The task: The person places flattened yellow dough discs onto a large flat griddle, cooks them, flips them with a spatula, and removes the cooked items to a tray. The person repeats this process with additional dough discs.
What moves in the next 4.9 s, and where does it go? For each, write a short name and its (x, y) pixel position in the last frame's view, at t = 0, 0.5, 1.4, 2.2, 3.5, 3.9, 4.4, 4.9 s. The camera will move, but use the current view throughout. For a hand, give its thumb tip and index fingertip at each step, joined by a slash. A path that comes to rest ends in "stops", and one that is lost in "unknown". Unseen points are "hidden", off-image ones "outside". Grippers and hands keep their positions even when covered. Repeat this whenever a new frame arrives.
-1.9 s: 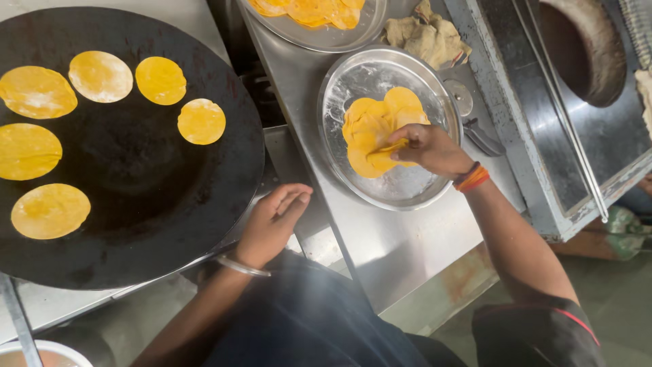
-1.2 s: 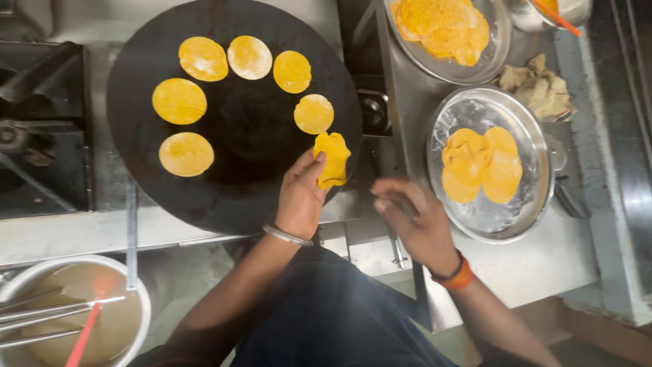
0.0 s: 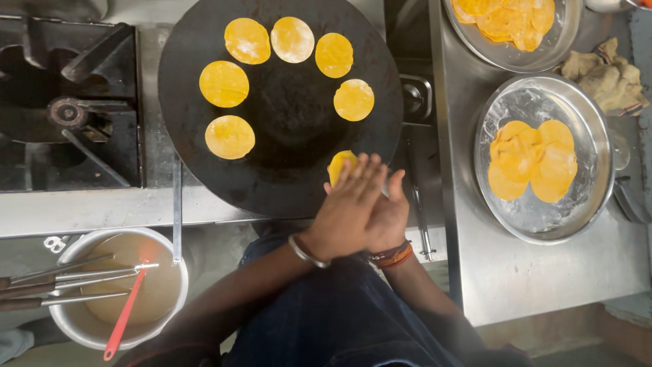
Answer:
yellow dough disc: (343, 168) (354, 143) (337, 132) stops
yellow dough disc: hidden hidden (561, 173) (550, 158) (351, 158) (356, 176) (286, 147) (263, 160)
left hand: (383, 218)/(379, 165) (318, 185)/(298, 153) (434, 218)/(425, 195) (441, 212)/(428, 194) (333, 153)/(350, 140) (369, 205)/(366, 179) (259, 205)/(246, 186) (292, 202)/(273, 175)
right hand: (405, 172)/(358, 158) (346, 171)/(369, 141) (557, 171)/(562, 159) (543, 153)/(543, 147) (379, 216)/(382, 206) (393, 165)/(344, 159) (268, 171)/(285, 134) (386, 209)/(392, 189)

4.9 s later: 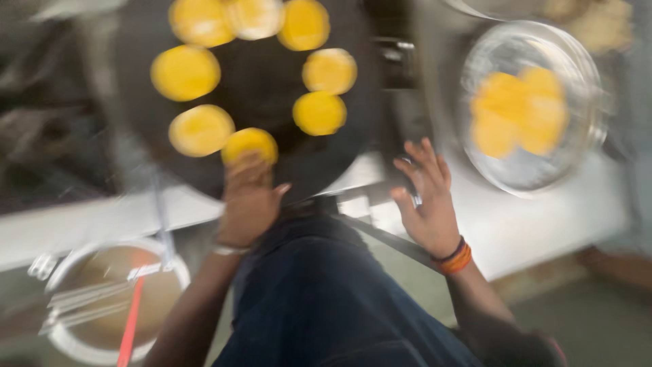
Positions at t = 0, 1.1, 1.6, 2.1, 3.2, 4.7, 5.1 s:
yellow dough disc: (250, 149) (281, 138) stops
yellow dough disc: hidden (550, 92) (437, 136) (359, 149) (318, 135) (327, 138) (327, 138)
yellow dough disc: hidden hidden hidden hidden hidden (551, 118) (599, 95)
left hand: (287, 190)/(263, 163) (430, 207)/(421, 182) (411, 107)/(447, 115) (403, 193)/(400, 150) (349, 163)/(325, 133) (409, 172)/(392, 152) (409, 163)/(396, 150)
right hand: (388, 189)/(393, 166) (565, 80)/(566, 77) (457, 179)/(461, 166) (426, 141)/(374, 139) (484, 187)/(490, 162) (572, 105)/(571, 108) (629, 96)/(631, 100)

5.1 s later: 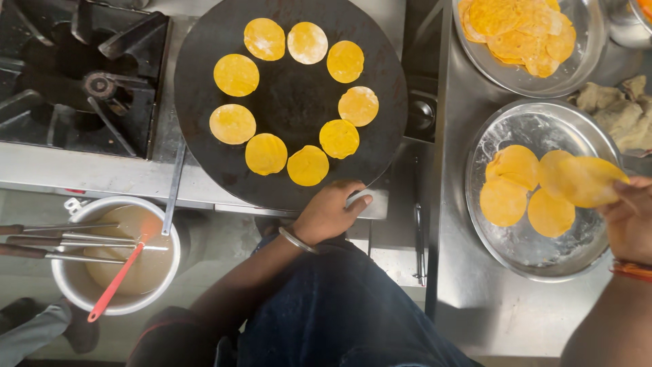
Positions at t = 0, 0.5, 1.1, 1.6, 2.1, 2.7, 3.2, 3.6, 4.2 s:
yellow dough disc: (591, 181) (325, 154) (332, 128) (296, 109) stops
yellow dough disc: (556, 170) (556, 170) (556, 170) (556, 170) (556, 170) (560, 164) (476, 141) (323, 147) (343, 75)
left hand: (370, 200)/(364, 186) (295, 128)/(326, 131) (290, 177)/(277, 141) (246, 175)/(232, 152) (350, 189)/(349, 161) (370, 201)/(364, 182) (379, 156)/(403, 159) (317, 139)/(328, 123) (264, 175)/(249, 143)
right hand: (617, 187)/(619, 191) (326, 205)/(325, 194) (372, 125)/(335, 111) (296, 169)/(300, 148) (591, 181)/(594, 179) (572, 160)/(578, 159) (482, 148)/(480, 143) (382, 153)/(350, 152) (331, 103)/(332, 85)

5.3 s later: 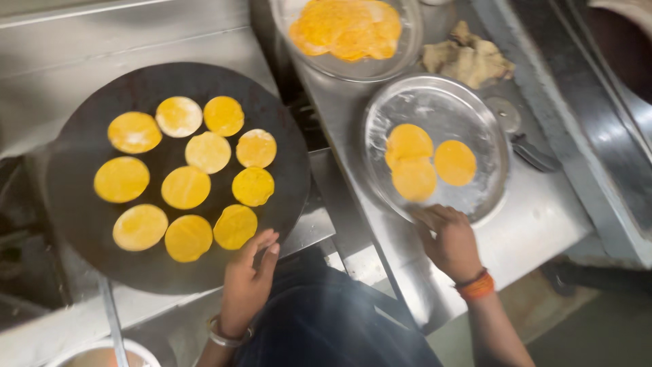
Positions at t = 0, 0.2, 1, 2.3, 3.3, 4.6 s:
yellow dough disc: (140, 227) (140, 227) (140, 227) (140, 227) (140, 227) (53, 199)
long metal spatula: (110, 306) (110, 306) (75, 262) outside (230, 241) (216, 253)
left hand: (278, 246)/(272, 232) (254, 255)/(245, 243) (95, 303)/(95, 317) outside (103, 277)/(106, 269) (82, 236)/(77, 224)
right hand: (418, 229)/(411, 207) (404, 223)/(405, 206) (243, 345)/(236, 317) outside/(177, 346) (302, 300)/(302, 304) (286, 322)/(272, 301)

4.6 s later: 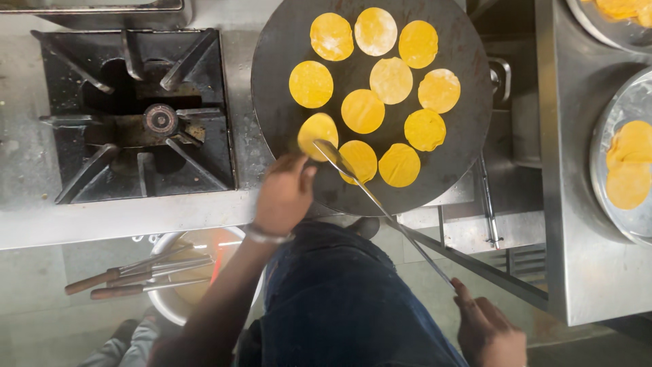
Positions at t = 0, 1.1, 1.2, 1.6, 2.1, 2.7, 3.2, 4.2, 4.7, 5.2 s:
yellow dough disc: (318, 136) (305, 148) stops
yellow dough disc: (311, 84) (303, 79) (307, 83) (304, 59) (297, 100) (299, 91) stops
yellow dough disc: (332, 37) (332, 37) (332, 37) (332, 37) (332, 37) (332, 37) (324, 20) (321, 37) (331, 37) (331, 37)
long metal spatula: (385, 212) (365, 168) (361, 163) (371, 147) (402, 161) (379, 141) (363, 116) (444, 173) (477, 188) (471, 183)
left hand: (311, 170)/(305, 156) (298, 103)/(298, 94) (304, 102)/(305, 90) (302, 93)/(301, 77) (317, 127)/(297, 99) (304, 71)/(293, 57) (324, 48)/(324, 30) (337, 71)/(319, 42) (344, 162)/(345, 151) (411, 101)/(418, 88)
right hand: (460, 302)/(454, 282) (414, 238)/(402, 230) (407, 229)/(398, 224) (435, 235)/(430, 217) (443, 264)/(445, 247) (414, 219)/(407, 212) (393, 185)/(389, 176) (456, 266)/(456, 254) (504, 283)/(507, 268) (496, 267)/(495, 248)

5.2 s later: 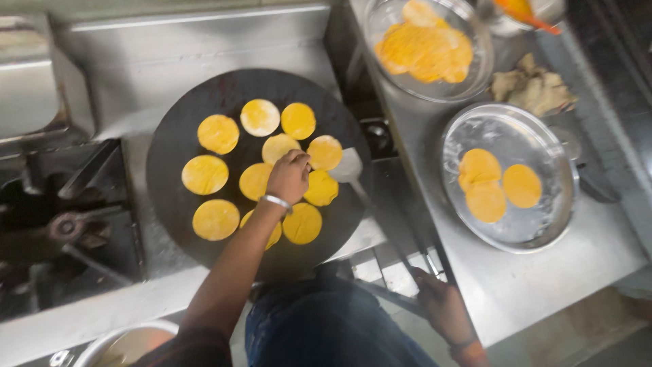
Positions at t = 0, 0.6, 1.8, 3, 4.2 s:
yellow dough disc: (297, 120) (297, 120) (297, 120) (312, 98) (297, 113)
yellow dough disc: (325, 153) (345, 135) (317, 155) stops
long metal spatula: (379, 222) (380, 212) (370, 189) (359, 163) (322, 192)
left hand: (306, 168)/(309, 157) (319, 158)/(323, 146) (288, 158)/(279, 144) (314, 120)/(308, 102) (214, 130)/(209, 116)
right hand: (420, 291)/(415, 274) (424, 298)/(421, 276) (409, 250)/(408, 240) (397, 226)/(398, 214) (368, 247)/(362, 238)

